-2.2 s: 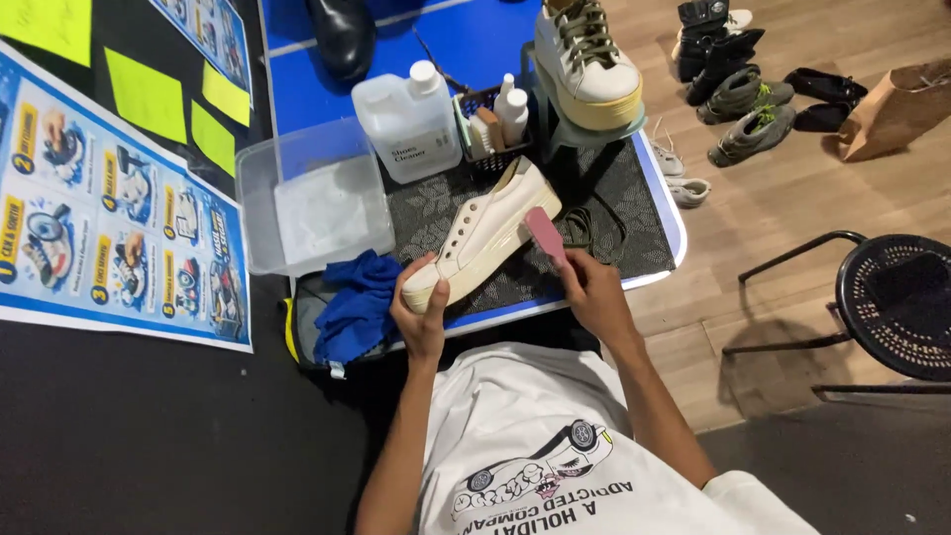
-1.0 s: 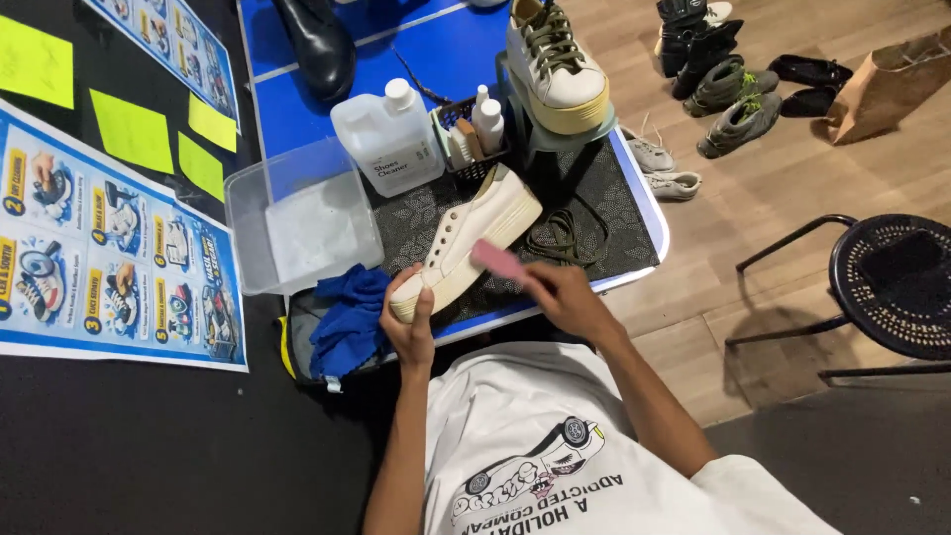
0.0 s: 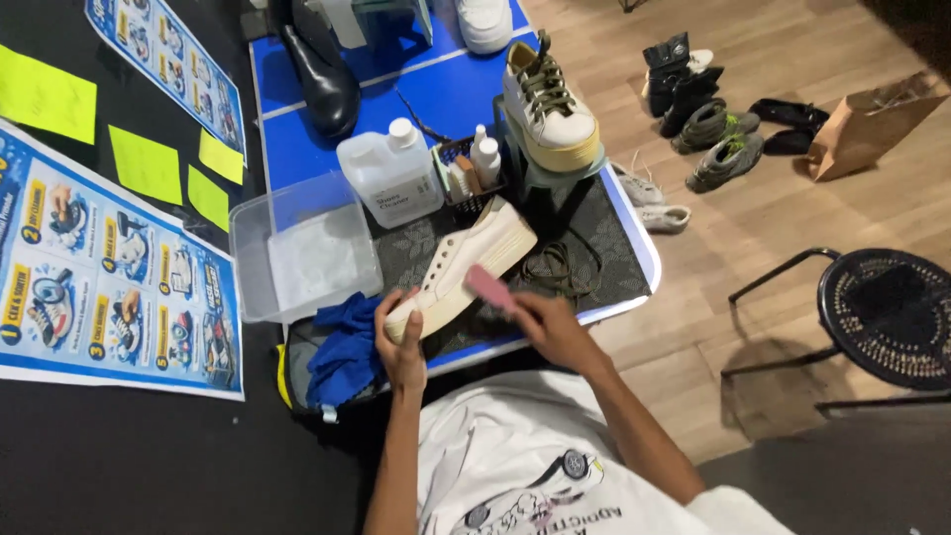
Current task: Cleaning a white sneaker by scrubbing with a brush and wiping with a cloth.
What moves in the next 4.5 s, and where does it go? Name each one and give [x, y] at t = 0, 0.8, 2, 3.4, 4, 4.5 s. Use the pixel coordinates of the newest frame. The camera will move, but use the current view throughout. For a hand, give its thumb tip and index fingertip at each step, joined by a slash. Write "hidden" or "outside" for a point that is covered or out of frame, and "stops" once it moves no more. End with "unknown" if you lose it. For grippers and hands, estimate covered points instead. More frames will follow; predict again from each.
pink scrubbing brush: [492, 291] [477, 312] [474, 317] [488, 291] [460, 321] [470, 315]
right hand: [508, 310]/[502, 305] [495, 338]/[484, 327] [493, 328]/[482, 317] [505, 305]/[503, 300] [483, 332]/[478, 319] [489, 324]/[487, 324]

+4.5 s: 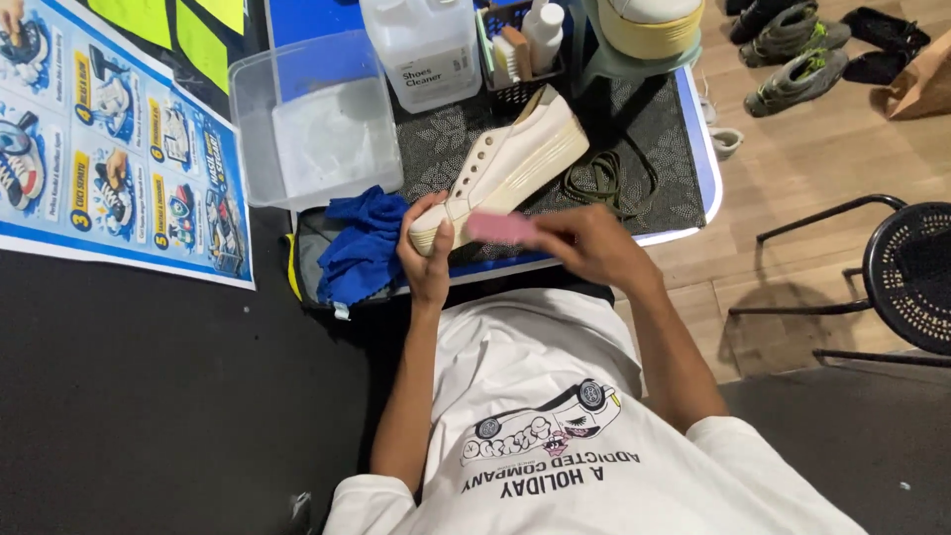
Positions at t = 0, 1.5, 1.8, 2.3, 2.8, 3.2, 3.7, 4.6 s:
pink scrubbing brush: [504, 229] [544, 208] [569, 177] [383, 152] [348, 139] [318, 127] [401, 150] [537, 197]
unlaced white platform sneaker: [504, 168] [502, 176] [504, 173] [478, 196] [513, 158] [494, 181] [483, 191] [496, 177]
left hand: [450, 219]/[435, 195] [448, 222]/[435, 196] [450, 221]/[435, 195] [446, 206]/[434, 195] [441, 214]/[432, 199] [442, 211]/[431, 195] [440, 208]/[429, 191] [443, 218]/[407, 199]
right hand: [525, 241]/[522, 241] [570, 216]/[563, 213] [589, 193]/[584, 187] [420, 169]/[417, 140] [364, 137]/[368, 144] [355, 120]/[343, 115] [448, 160]/[425, 144] [556, 214]/[552, 204]

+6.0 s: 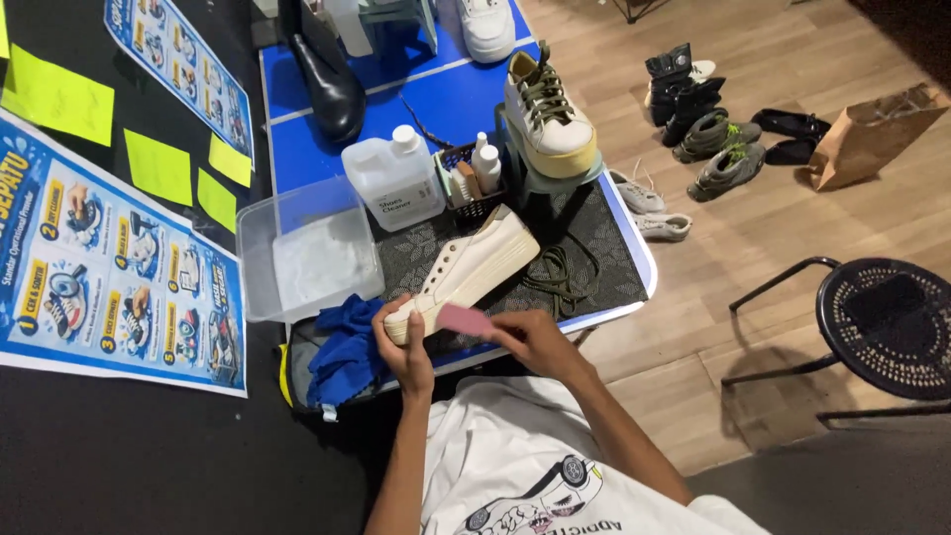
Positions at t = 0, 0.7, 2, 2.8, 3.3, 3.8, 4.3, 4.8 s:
pink scrubbing brush: [470, 322] [491, 309] [516, 284] [533, 247] [499, 300] [494, 299] [474, 315] [467, 317]
right hand: [486, 337]/[480, 332] [510, 319]/[504, 310] [535, 294]/[533, 288] [550, 267]/[546, 262] [514, 315]/[509, 311] [514, 319]/[505, 316] [496, 342]/[487, 334] [486, 342]/[479, 327]

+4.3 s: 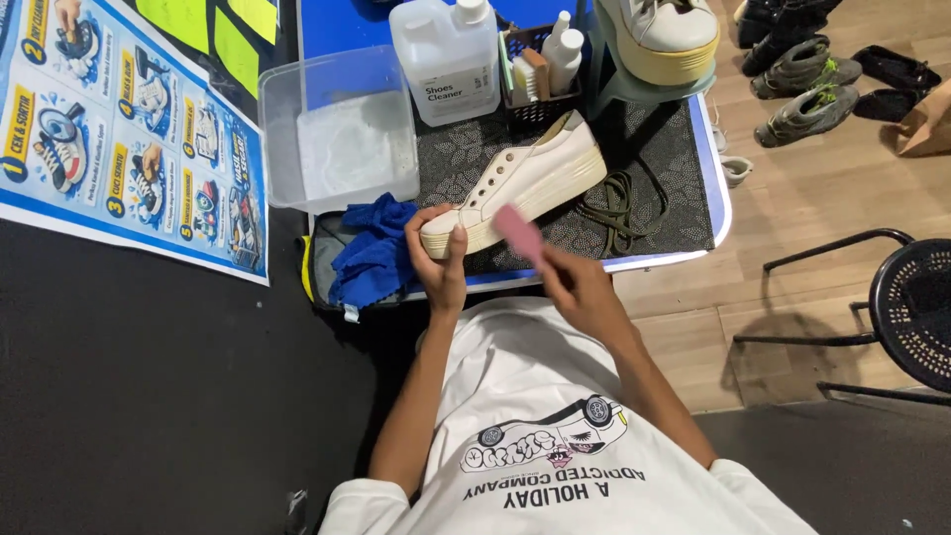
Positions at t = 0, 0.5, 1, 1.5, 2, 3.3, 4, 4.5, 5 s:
pink scrubbing brush: [520, 236] [512, 238] [505, 226] [504, 238] [533, 225] [594, 186] [600, 173] [597, 175] [586, 182]
right hand: [540, 269]/[531, 259] [529, 268]/[523, 251] [526, 257]/[517, 243] [527, 262]/[518, 247] [552, 242]/[546, 230] [613, 209]/[606, 198] [631, 191]/[618, 181] [620, 201]/[610, 195] [610, 198]/[606, 186]

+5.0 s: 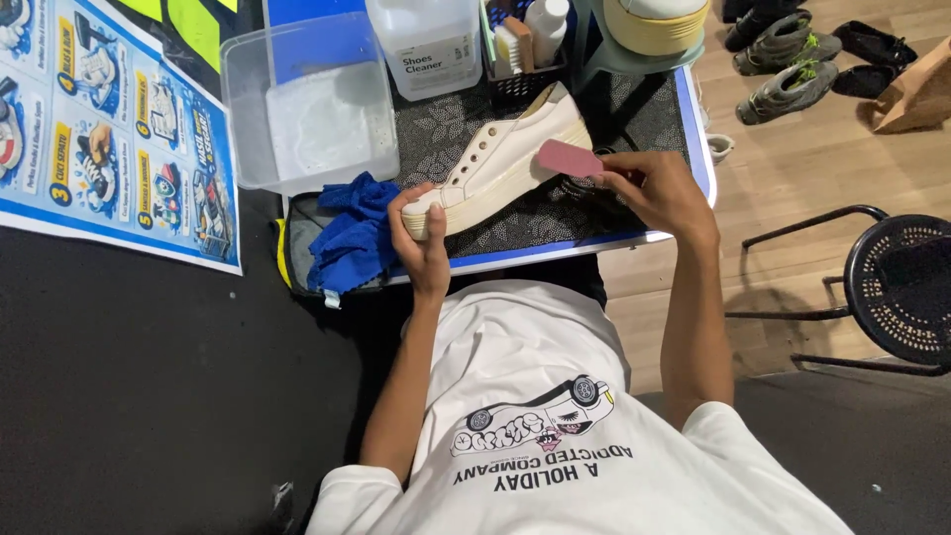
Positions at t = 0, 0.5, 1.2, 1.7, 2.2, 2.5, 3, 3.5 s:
pink scrubbing brush: [572, 160] [562, 168] [553, 173] [552, 186] [516, 216] [526, 203] [526, 187] [505, 207]
right hand: [596, 177]/[592, 164] [586, 182]/[578, 172] [574, 197]/[567, 181] [575, 202]/[566, 189] [541, 235]/[530, 218] [545, 220]/[536, 209] [542, 214]/[536, 204] [526, 223]/[517, 215]

